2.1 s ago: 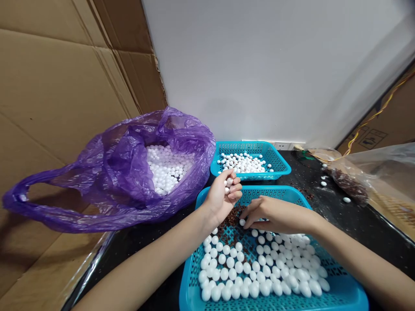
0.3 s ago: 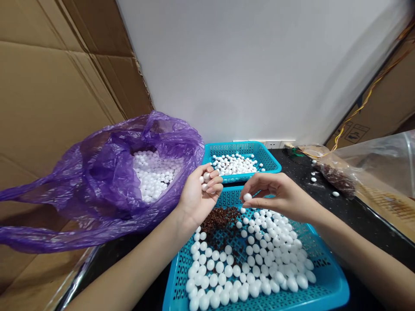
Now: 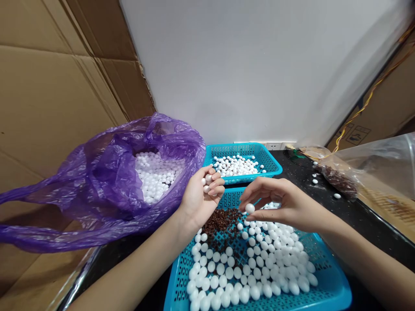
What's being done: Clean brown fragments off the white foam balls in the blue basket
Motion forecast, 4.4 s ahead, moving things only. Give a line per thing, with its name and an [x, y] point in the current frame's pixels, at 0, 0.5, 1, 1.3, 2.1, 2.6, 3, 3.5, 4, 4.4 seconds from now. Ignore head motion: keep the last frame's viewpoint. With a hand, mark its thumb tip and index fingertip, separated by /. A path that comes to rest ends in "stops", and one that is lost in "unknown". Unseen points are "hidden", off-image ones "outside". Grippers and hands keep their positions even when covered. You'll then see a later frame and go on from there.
handful of white foam balls: [207, 182] [207, 183] [215, 183] [224, 189] [252, 205] [292, 152] [302, 162] hidden hidden hidden
white foam ball: [250, 208] [249, 221] hidden hidden hidden hidden hidden hidden hidden hidden
left hand: [214, 167]/[207, 175] [214, 168]/[208, 176] [225, 166]/[221, 185] [279, 233]/[275, 253] [266, 205]/[266, 209] [265, 208]/[265, 184] [262, 202]/[264, 194] [240, 199]/[235, 206] [222, 214]/[226, 218] [229, 211]/[228, 216]
right hand: [250, 220]/[244, 204] [252, 232]/[239, 226] [258, 170]/[231, 191] [252, 198]/[247, 213] [255, 188]/[254, 193] [293, 149]/[282, 143] [300, 148]/[295, 148] [288, 169]/[293, 170] [259, 190]/[257, 192] [250, 223]/[244, 221]

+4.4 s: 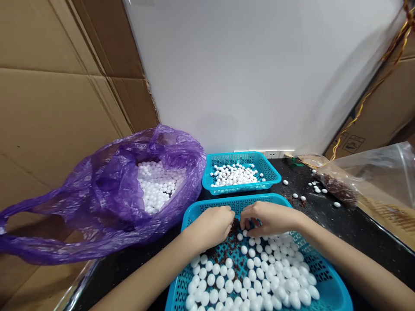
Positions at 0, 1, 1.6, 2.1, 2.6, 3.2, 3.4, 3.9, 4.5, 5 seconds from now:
white foam ball: [245, 232] [242, 217] [241, 212] hidden hidden [330, 217] stops
white foam ball: hidden hidden hidden hidden hidden hidden [242, 211] [243, 203] [243, 200] [253, 189]
left hand: [230, 221]/[230, 226] [230, 235]/[232, 235] [230, 234]/[233, 235] [231, 231]/[231, 234] [231, 232]/[232, 236] [234, 233]/[237, 234] [235, 234]/[235, 236] [236, 237]/[239, 237] [238, 229]/[241, 232] [243, 202]/[243, 202]
right hand: [251, 233]/[245, 231] [248, 221]/[242, 218] [244, 217]/[239, 211] [284, 180]/[283, 181] [274, 185]/[272, 185] [251, 218]/[248, 217] [245, 214]/[241, 212] [245, 206]/[242, 204] [245, 203]/[243, 202] [255, 193]/[253, 187]

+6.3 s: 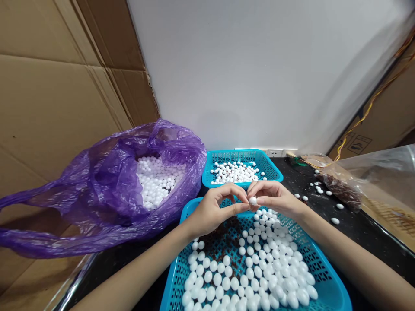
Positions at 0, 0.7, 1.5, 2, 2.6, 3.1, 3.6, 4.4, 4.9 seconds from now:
white foam ball: [253, 200] [251, 201] [249, 199] [252, 175] hidden hidden hidden hidden hidden
white foam ball: [245, 234] [245, 234] [245, 234] [245, 234] [245, 234] [245, 234] [245, 234] [250, 232] [247, 225]
left hand: [248, 206]/[247, 206] [249, 204]/[246, 205] [247, 201]/[239, 198] [237, 190]/[232, 192] [239, 212]/[243, 215] [231, 229]/[236, 231] [231, 230]/[233, 232] [238, 234]/[239, 237] [241, 221]/[239, 223]
right hand: [254, 202]/[251, 198] [254, 203]/[250, 199] [252, 201]/[249, 196] [255, 178]/[256, 175] [250, 186]/[248, 187] [253, 219]/[254, 223] [251, 237]/[245, 229] [253, 236]/[250, 230] [250, 229]/[247, 225]

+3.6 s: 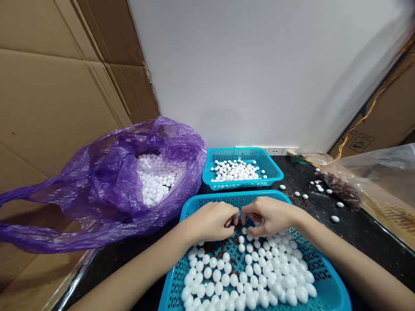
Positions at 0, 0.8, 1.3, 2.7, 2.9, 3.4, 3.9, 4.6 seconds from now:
white foam ball: [244, 231] [249, 229] [247, 222] [250, 195] [250, 196] [248, 197] [247, 194] hidden
left hand: [230, 227]/[233, 229] [237, 231]/[239, 234] [240, 218]/[239, 221] [241, 194]/[241, 197] [241, 195]/[242, 198] [243, 196]/[242, 200] [240, 190]/[237, 193] [231, 181]/[228, 186]
right hand: [251, 234]/[245, 226] [253, 234]/[250, 228] [250, 226]/[247, 222] [250, 200]/[250, 193] [251, 201]/[250, 194] [250, 203]/[248, 196] [248, 200]/[247, 193] [254, 177]/[255, 162]

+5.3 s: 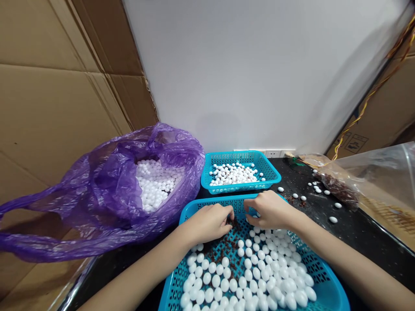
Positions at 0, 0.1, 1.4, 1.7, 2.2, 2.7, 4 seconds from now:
white foam ball: hidden hidden [243, 213] [244, 205] [248, 194] [246, 194] [245, 206]
left hand: [230, 226]/[234, 222] [229, 225]/[233, 223] [235, 223]/[238, 224] [236, 216]/[241, 216] [241, 204]/[238, 201] [240, 201]/[232, 197] [241, 207]/[227, 208]
right hand: [249, 215]/[249, 212] [249, 216]/[250, 213] [249, 220]/[242, 214] [245, 212]/[243, 206] [250, 197]/[246, 191] [250, 199]/[246, 192] [249, 208]/[245, 203]

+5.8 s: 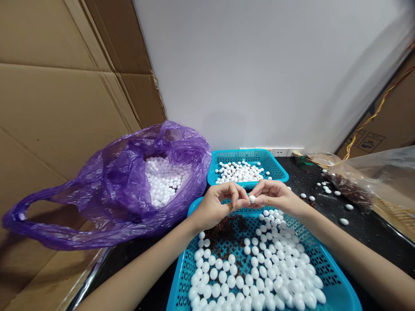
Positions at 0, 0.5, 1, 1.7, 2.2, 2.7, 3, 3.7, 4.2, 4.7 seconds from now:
white foam ball: [247, 242] [247, 242] [247, 242] [247, 242] [247, 242] [247, 242] [250, 243] [252, 232] [255, 199] [258, 183]
left hand: [249, 202]/[233, 207] [247, 200]/[233, 207] [248, 198]/[233, 197] [230, 174]/[232, 182] [249, 211]/[244, 214] [238, 230]/[242, 232] [240, 227]/[241, 230] [237, 228]/[239, 232] [244, 225]/[248, 228] [247, 198]/[250, 196]
right hand: [254, 202]/[253, 198] [253, 202]/[253, 196] [254, 204]/[253, 198] [252, 210]/[245, 199] [251, 216]/[247, 216] [255, 246]/[246, 240] [254, 247]/[247, 243] [256, 237]/[254, 233] [255, 204]/[257, 198] [259, 186]/[256, 180]

